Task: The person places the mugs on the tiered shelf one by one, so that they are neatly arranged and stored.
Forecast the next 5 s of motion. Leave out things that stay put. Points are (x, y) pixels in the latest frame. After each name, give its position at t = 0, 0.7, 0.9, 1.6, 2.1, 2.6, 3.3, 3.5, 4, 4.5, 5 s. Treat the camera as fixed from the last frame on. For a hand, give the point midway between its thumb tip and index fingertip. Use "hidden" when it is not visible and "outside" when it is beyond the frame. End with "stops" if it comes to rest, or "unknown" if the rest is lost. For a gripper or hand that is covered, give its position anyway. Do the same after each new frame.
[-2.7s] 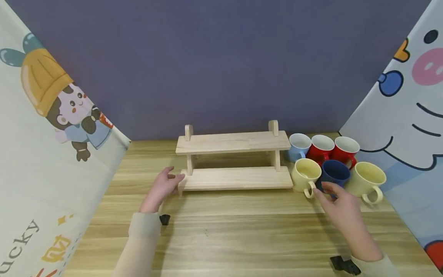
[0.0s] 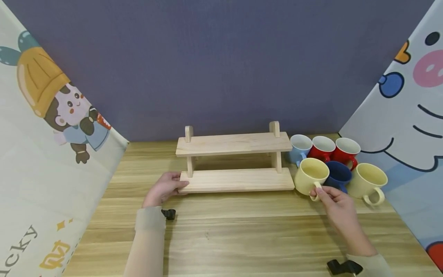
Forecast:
pale yellow mug: (311, 176) (304, 163) (294, 158) (241, 142) (211, 134) (198, 132) stops
right hand: (319, 190) (314, 181) (303, 174) (245, 155) (211, 146) (196, 143) (195, 145) (196, 144) (218, 147) (257, 154) (300, 162)

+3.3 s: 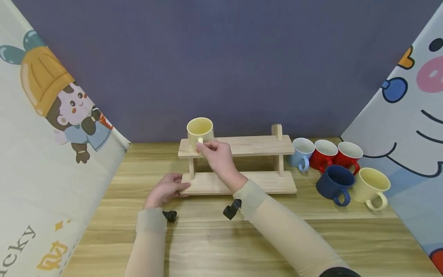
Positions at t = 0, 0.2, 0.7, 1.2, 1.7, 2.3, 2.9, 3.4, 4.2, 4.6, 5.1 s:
right hand: (198, 146) (199, 146) (221, 149) (260, 157) (304, 165) (352, 181) (359, 194) (352, 195) (345, 196) (343, 197) (340, 193)

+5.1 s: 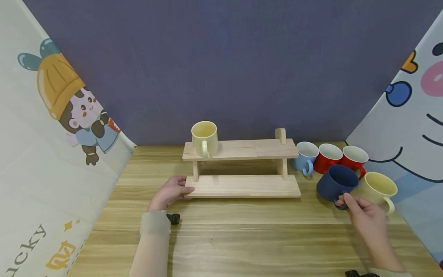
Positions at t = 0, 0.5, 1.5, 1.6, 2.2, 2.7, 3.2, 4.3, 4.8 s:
dark blue mug: (338, 183) (333, 167) (273, 142) (268, 142) (242, 137) (233, 137) stops
right hand: (345, 197) (343, 183) (279, 154) (272, 152) (243, 146) (231, 145) (230, 145) (264, 153) (295, 158)

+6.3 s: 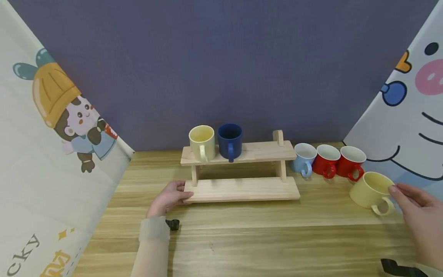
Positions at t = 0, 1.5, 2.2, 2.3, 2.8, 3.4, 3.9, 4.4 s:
pale yellow mug: (372, 191) (373, 191) (369, 191) (370, 189) (358, 171) (325, 154) (292, 143) (269, 139)
right hand: (402, 184) (388, 204) (382, 204) (381, 202) (372, 185) (335, 165) (298, 152) (274, 145)

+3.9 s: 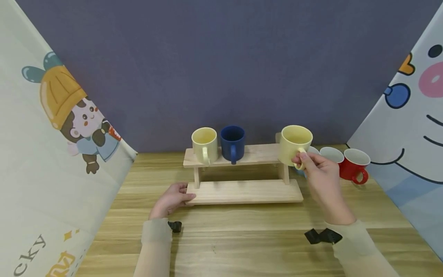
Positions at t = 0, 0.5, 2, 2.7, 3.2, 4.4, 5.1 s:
pale yellow mug: (295, 145) (272, 141) (264, 141) stops
right hand: (301, 154) (276, 147) (297, 155) (321, 166) (316, 168) (314, 169) (323, 165)

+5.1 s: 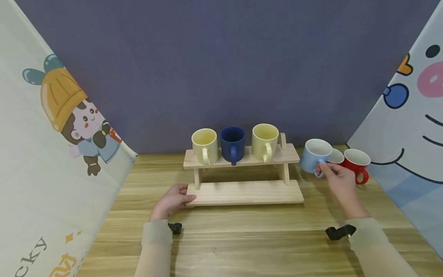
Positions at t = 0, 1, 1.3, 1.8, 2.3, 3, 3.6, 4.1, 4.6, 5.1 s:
light blue mug with white inside: (316, 155) (316, 156) (308, 163) (281, 176) (248, 184) (218, 187) (209, 185) stops
right hand: (323, 165) (324, 172) (316, 179) (288, 194) (253, 204) (219, 204) (207, 201) (205, 202) (207, 202) (225, 199)

